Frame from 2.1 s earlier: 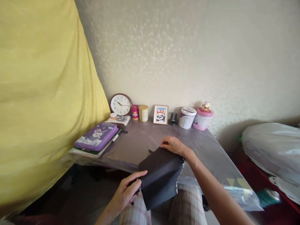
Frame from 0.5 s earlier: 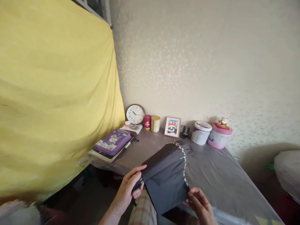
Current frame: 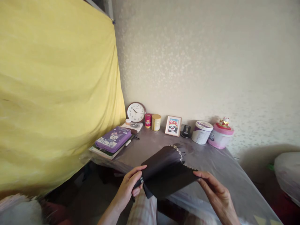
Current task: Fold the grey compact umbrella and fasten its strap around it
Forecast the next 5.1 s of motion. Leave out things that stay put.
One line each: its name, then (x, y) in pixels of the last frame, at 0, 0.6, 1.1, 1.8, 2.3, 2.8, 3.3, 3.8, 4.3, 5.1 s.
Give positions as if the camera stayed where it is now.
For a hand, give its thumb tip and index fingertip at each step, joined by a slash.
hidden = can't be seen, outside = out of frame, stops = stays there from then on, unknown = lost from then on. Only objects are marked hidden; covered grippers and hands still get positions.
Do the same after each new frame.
grey compact umbrella: (163, 166) (171, 175) (173, 183) (164, 166) (162, 162) (160, 163) (166, 174) (165, 180) (165, 177) (160, 168)
left hand: (141, 171)/(146, 166) (152, 186)/(153, 173) (153, 190)/(158, 188) (141, 168)/(148, 164) (141, 165)/(146, 160) (140, 167)/(145, 164) (147, 178)/(152, 174) (146, 179)/(150, 179) (143, 174)/(151, 172) (138, 166)/(146, 165)
right hand: (197, 180)/(194, 174) (183, 152)/(180, 153) (180, 160)/(177, 161) (183, 180)/(180, 190) (176, 180)/(177, 184) (187, 177)/(188, 172) (177, 155)/(175, 154) (172, 186)/(165, 168) (180, 179)/(174, 169) (178, 183)/(178, 187)

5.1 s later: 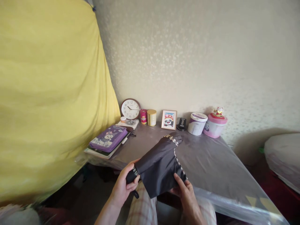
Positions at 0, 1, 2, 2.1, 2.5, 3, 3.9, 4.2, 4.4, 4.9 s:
grey compact umbrella: (156, 162) (159, 166) (162, 160) (162, 162) (162, 165) (167, 161) (161, 158) (157, 151) (157, 152) (155, 152)
left hand: (134, 164)/(141, 161) (139, 171)/(146, 167) (148, 172)/(152, 166) (149, 173)/(153, 168) (150, 174)/(156, 176) (153, 176)/(158, 176) unknown
right hand: (175, 175)/(175, 179) (173, 162)/(173, 163) (171, 161)/(174, 159) (167, 157)/(170, 156) (161, 158)/(160, 155) (172, 152)/(172, 150) (170, 146)/(171, 142) (177, 158)/(173, 159) (173, 158)/(168, 161) (179, 152)/(181, 157)

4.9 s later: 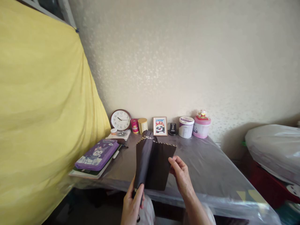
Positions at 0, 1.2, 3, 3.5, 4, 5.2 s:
grey compact umbrella: (146, 162) (146, 167) (148, 174) (153, 179) (145, 167) (147, 172)
left hand: (142, 184)/(140, 178) (139, 185)/(144, 202) unknown
right hand: (169, 159)/(172, 163) (174, 158)/(173, 159) (145, 159)/(145, 163) (145, 157)/(147, 161) (167, 166)/(166, 171) (146, 153)/(149, 159)

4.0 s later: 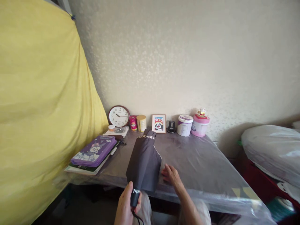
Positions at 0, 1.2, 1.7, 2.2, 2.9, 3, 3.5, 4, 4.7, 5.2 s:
grey compact umbrella: (144, 164) (146, 169) (145, 171) (144, 166) (143, 164) (142, 165) (146, 166) (144, 171) (146, 167) (145, 167)
left hand: (134, 182)/(139, 200) (139, 184)/(145, 202) (142, 188)/(145, 202) (132, 184)/(137, 204) (131, 182)/(136, 204) (131, 182)/(136, 204) (137, 185)/(142, 202) (142, 189)/(144, 202) (132, 186)/(135, 214) (132, 185)/(135, 209)
right hand: (165, 164)/(165, 168) (145, 150)/(149, 157) (142, 160)/(140, 164) (170, 158)/(169, 159) (165, 164)/(167, 170) (166, 162)/(168, 169) (150, 153)/(154, 159) (143, 161)/(141, 163) (168, 157)/(168, 155) (165, 164)/(168, 169)

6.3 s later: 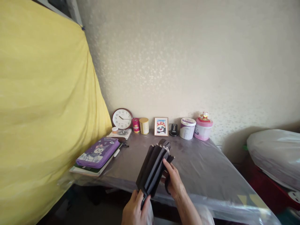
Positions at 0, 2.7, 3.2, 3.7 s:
grey compact umbrella: (153, 170) (160, 182) (159, 185) (153, 183)
left hand: (149, 198)/(147, 193) (153, 213)/(149, 186) unknown
right hand: (164, 160)/(162, 161) (164, 168)/(165, 167) (164, 174)/(162, 172) (169, 177)/(165, 175)

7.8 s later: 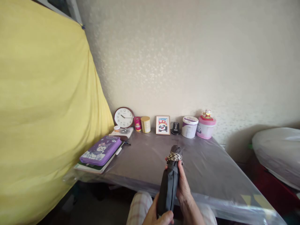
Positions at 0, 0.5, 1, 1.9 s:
grey compact umbrella: (169, 184) (168, 186) (167, 185) (160, 182)
right hand: (178, 160)/(167, 160) (177, 160)/(167, 162) (178, 160)/(167, 161) (168, 169)/(169, 170)

